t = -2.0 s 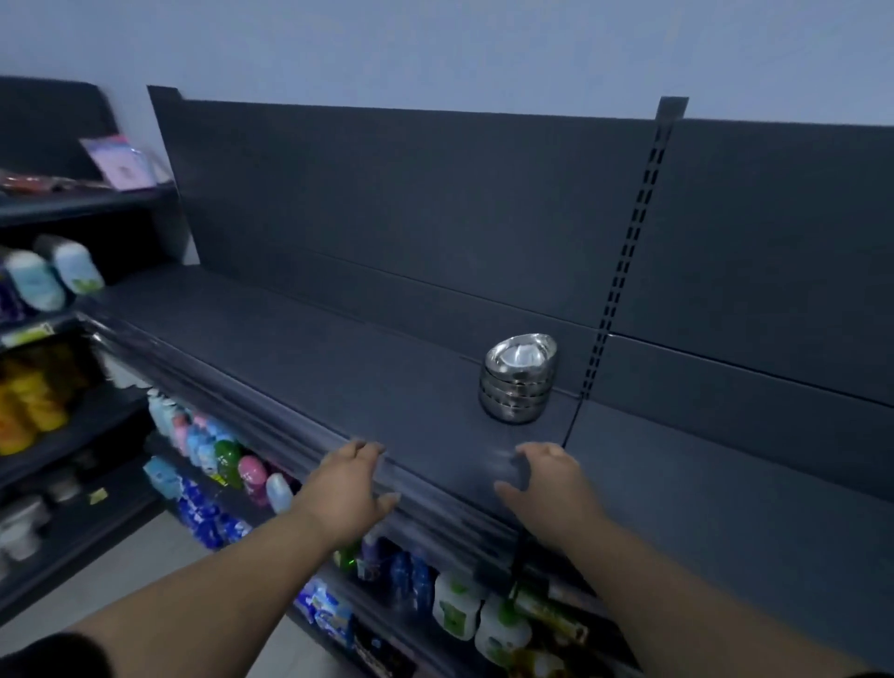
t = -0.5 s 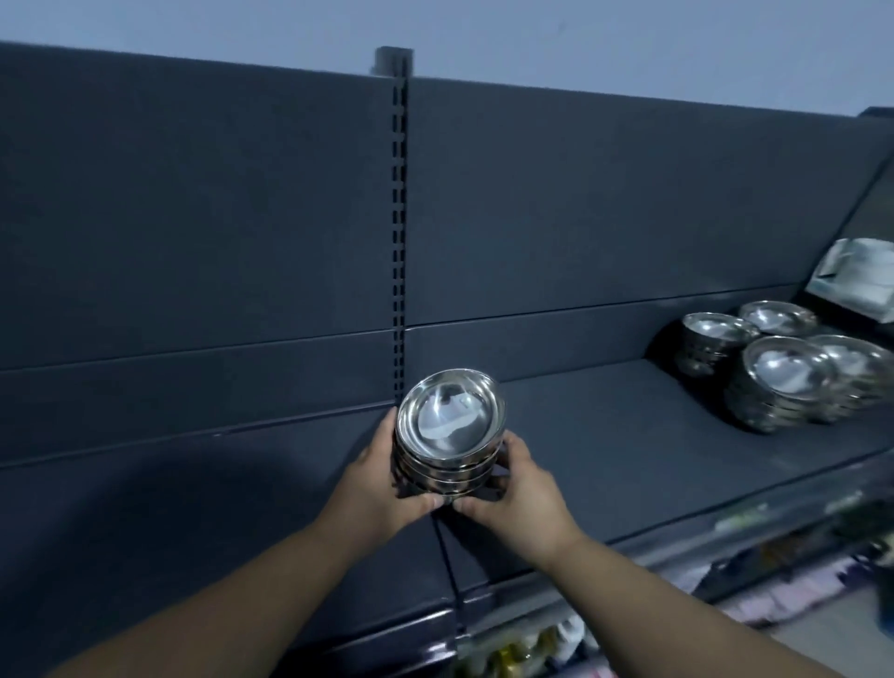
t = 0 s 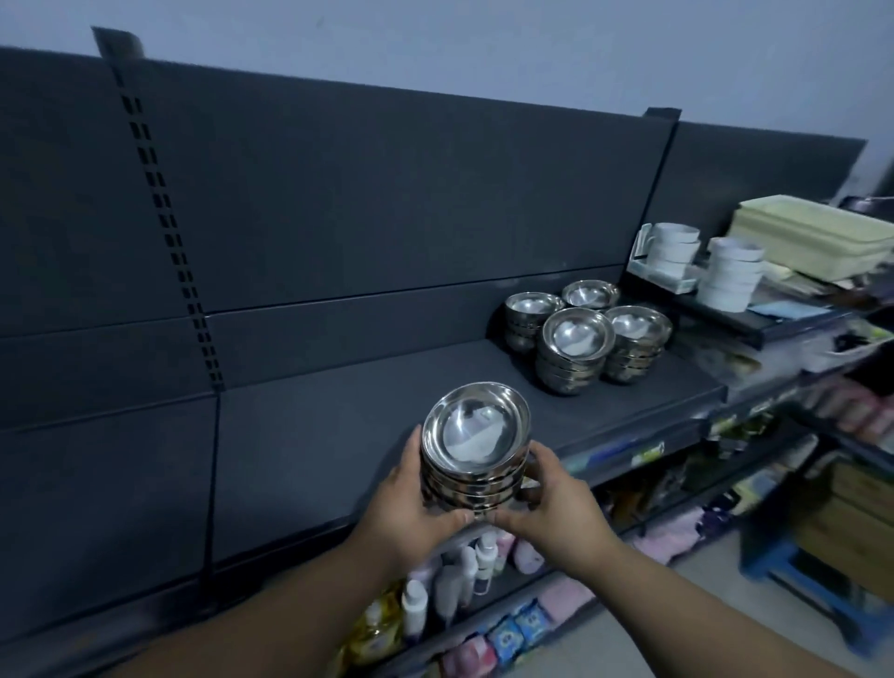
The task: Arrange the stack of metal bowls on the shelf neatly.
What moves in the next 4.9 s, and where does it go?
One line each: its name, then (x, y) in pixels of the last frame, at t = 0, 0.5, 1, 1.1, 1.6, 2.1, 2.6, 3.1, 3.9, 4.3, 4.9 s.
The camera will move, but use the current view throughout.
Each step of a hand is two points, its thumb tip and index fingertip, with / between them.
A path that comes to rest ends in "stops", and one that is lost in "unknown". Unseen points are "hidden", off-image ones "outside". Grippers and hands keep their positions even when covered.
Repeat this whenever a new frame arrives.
stack of steel bowls: (475, 446) (450, 391) (429, 384) (431, 383) (432, 387) (431, 386) (433, 386) (430, 391) (424, 393) (356, 417) (271, 447)
left hand: (481, 515)/(437, 418) (451, 448)/(426, 374) (422, 407)/(387, 381) (415, 398)/(388, 380) (405, 394)/(389, 375) (424, 426)/(383, 372) (428, 412)/(387, 364) (431, 428)/(377, 368) (431, 440)/(388, 375) (367, 469)/(307, 407) (278, 490)/(200, 427)
right hand: (486, 518)/(509, 443) (460, 456)/(480, 393) (446, 409)/(454, 372) (457, 374)/(452, 365) (459, 375)/(466, 394) (452, 374)/(446, 368) (450, 375)/(445, 366) (450, 431)/(449, 363) (447, 444)/(440, 378) (397, 469)/(377, 398) (303, 481)/(325, 398)

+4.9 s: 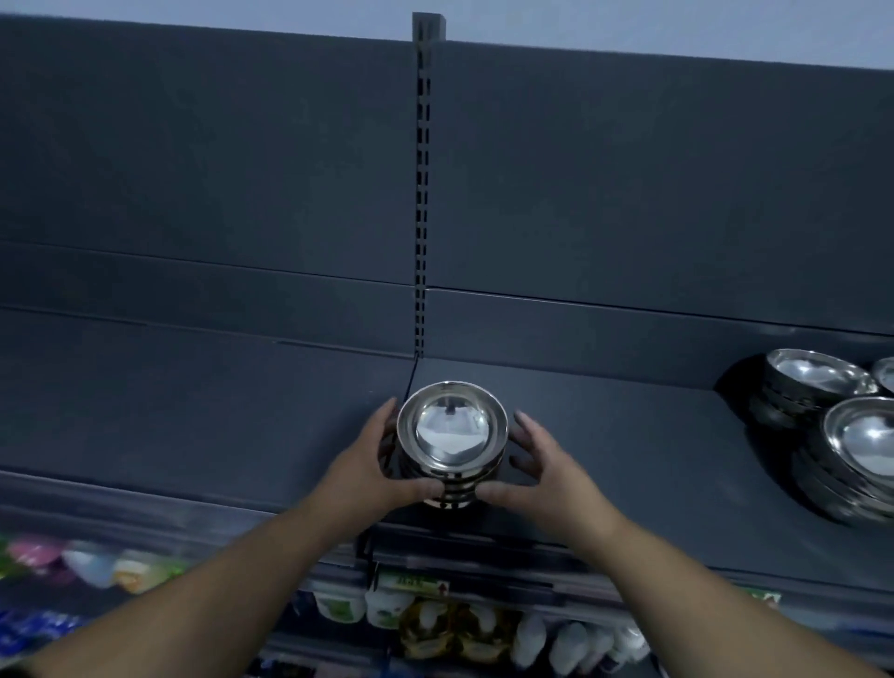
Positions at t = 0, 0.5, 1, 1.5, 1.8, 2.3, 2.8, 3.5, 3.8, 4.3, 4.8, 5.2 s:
stack of steel bowls: (852, 459) (852, 459) (852, 459) (852, 459) (852, 459) (852, 459) (860, 456) (771, 446) (668, 448) (607, 451) stops
left hand: (447, 491)/(399, 397) (433, 475)/(422, 393) (432, 473)/(413, 384) (444, 471)/(418, 374) (534, 445)/(521, 365) (790, 504)/(751, 428) (886, 502)/(838, 421) (811, 503)/(745, 415) (709, 518)/(637, 420) (631, 520)/(571, 419) (619, 496)/(571, 397) (647, 496)/(577, 403)
right hand: (471, 491)/(511, 408) (483, 469)/(497, 414) (466, 481)/(500, 414) (479, 487)/(525, 419) (590, 496)/(626, 451) outside outside (816, 517)/(819, 453) (709, 521)/(711, 450) (626, 520)/(640, 454) (642, 498)/(662, 415) (643, 487)/(662, 406)

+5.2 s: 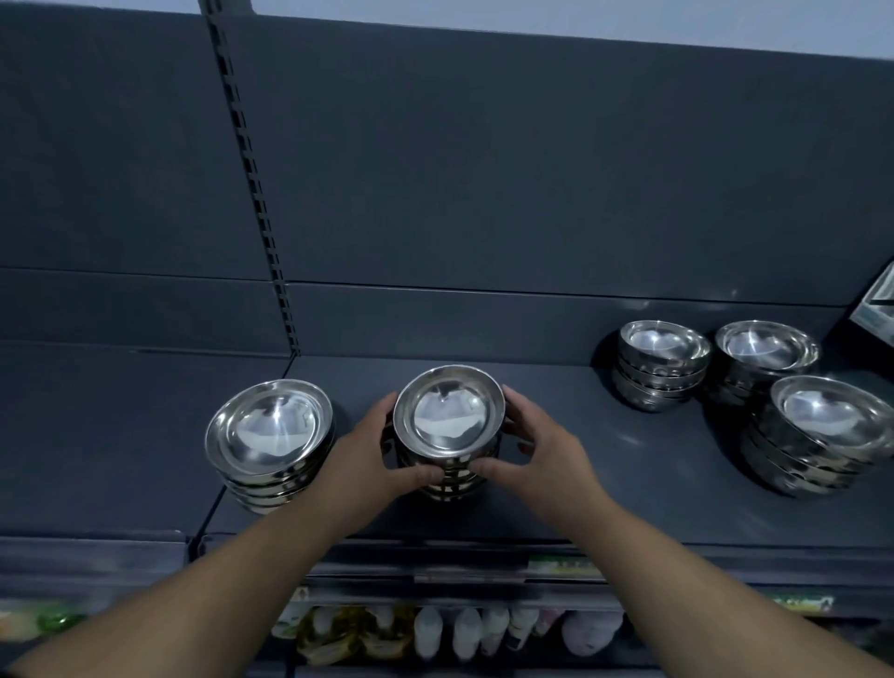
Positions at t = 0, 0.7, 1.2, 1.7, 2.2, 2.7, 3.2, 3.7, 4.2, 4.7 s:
left hand: (454, 481)/(411, 391) (441, 479)/(400, 386) (434, 492)/(401, 399) (447, 482)/(402, 387) (445, 470)/(405, 388) (434, 495)/(405, 406) (452, 488)/(397, 383) (632, 477)/(606, 391) (822, 512)/(732, 415) (809, 501)/(760, 411)
right hand: (471, 470)/(495, 387) (474, 477)/(498, 406) (474, 486)/(493, 414) (469, 481)/(499, 405) (469, 473)/(500, 396) (468, 496)/(487, 422) (488, 510)/(524, 438) (689, 516)/(717, 471) (868, 523)/(879, 465) (827, 500)/(831, 441)

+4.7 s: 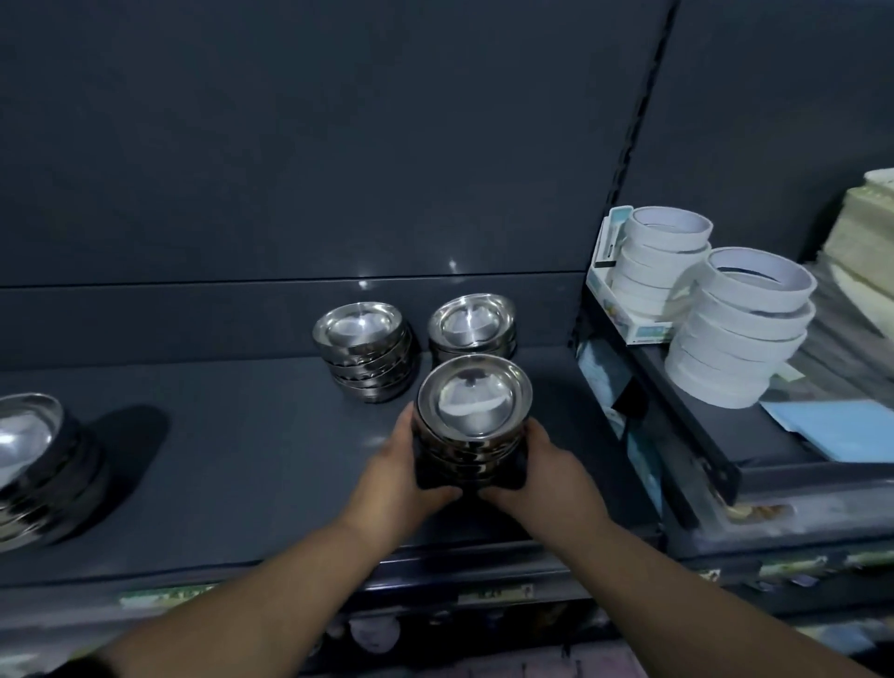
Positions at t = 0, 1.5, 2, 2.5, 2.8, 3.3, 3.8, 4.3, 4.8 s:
stack of steel bowls: (472, 415) (203, 448) (203, 450) (198, 446) (199, 453) (195, 455) (190, 457) (195, 456) (198, 452)
left hand: (459, 494)/(428, 398) (185, 513)/(156, 411) (187, 518)/(154, 406) (189, 501)/(148, 396) (192, 515)/(155, 412) (190, 506)/(151, 405) (181, 506)/(151, 400) (182, 503)/(158, 403) (179, 510)/(145, 408)
right hand: (481, 491)/(510, 423) (213, 510)/(274, 420) (208, 519)/(274, 423) (218, 499)/(266, 403) (223, 515)/(267, 410) (213, 509)/(270, 406) (247, 433)/(261, 421) (271, 429)/(268, 431) (224, 470)/(294, 419)

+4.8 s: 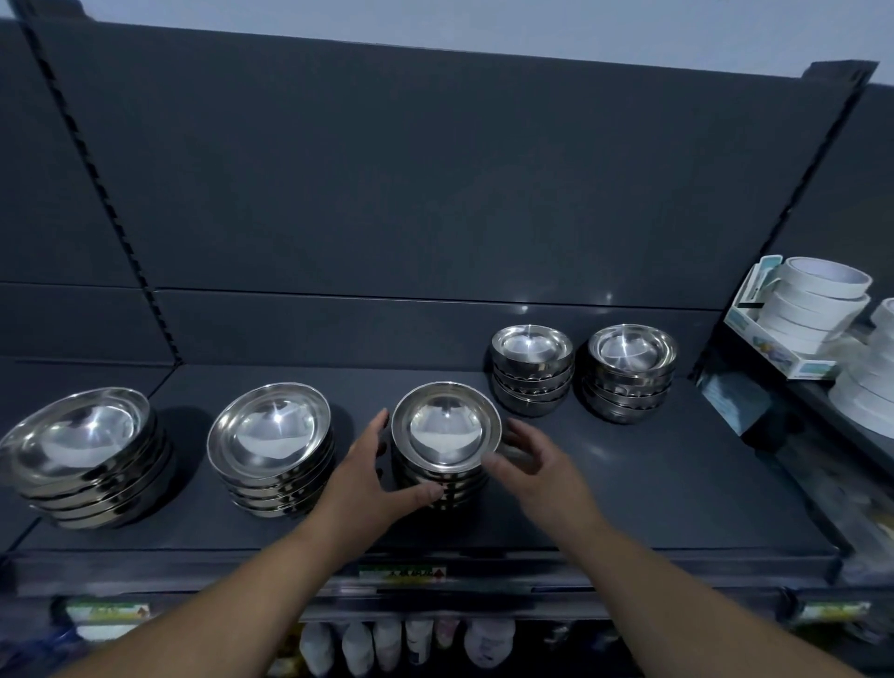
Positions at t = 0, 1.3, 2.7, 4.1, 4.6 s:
stack of steel bowls: (629, 372) (629, 372) (636, 367) (741, 440) (736, 438)
left hand: (441, 491)/(387, 402) (431, 501)/(392, 405) (658, 427)/(599, 381) (775, 505)/(688, 439) (738, 498)/(682, 421)
right hand: (476, 460)/(498, 423) (456, 497)/(478, 431) (655, 428)/(660, 378) (758, 502)/(766, 436) (756, 501)/(764, 432)

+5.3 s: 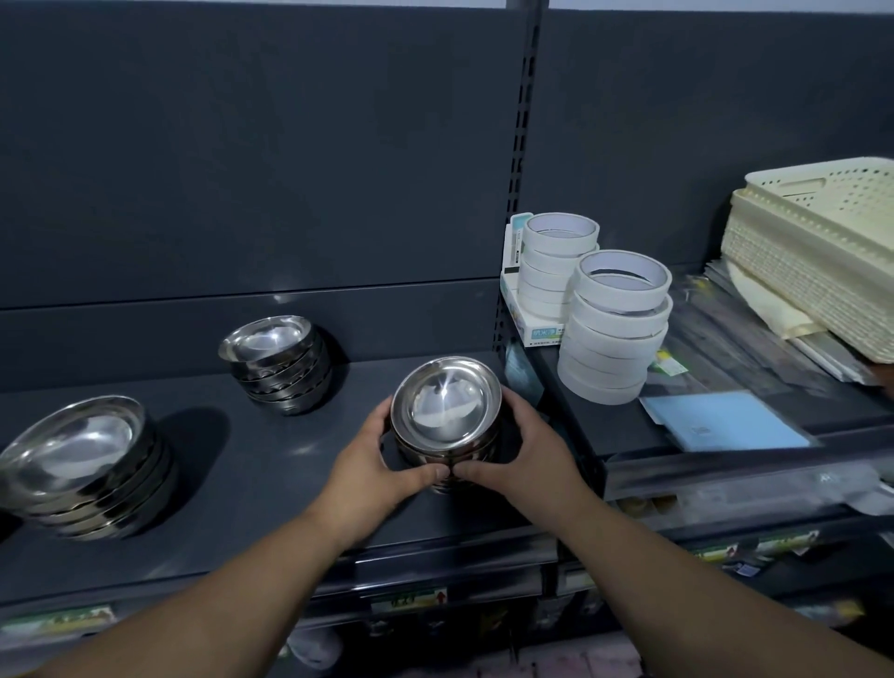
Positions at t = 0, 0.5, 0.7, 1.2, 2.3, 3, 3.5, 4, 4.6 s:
stack of steel bowls: (277, 363) (277, 363) (277, 363) (277, 363) (277, 363) (277, 363) (276, 361) (278, 377) (272, 443)
left hand: (449, 477)/(410, 397) (444, 466)/(407, 393) (445, 468)/(403, 394) (448, 487)/(396, 395) (406, 501)/(345, 437) (243, 414)/(215, 407) (237, 364)/(225, 367) (245, 390)/(234, 380) (239, 463)/(225, 434)
right hand: (455, 473)/(483, 386) (455, 463)/(480, 389) (460, 464)/(484, 399) (468, 483)/(495, 399) (451, 526)/(470, 505) (281, 427)/(312, 412) (292, 332)/(325, 336) (279, 369)/(315, 364) (285, 480)/(319, 441)

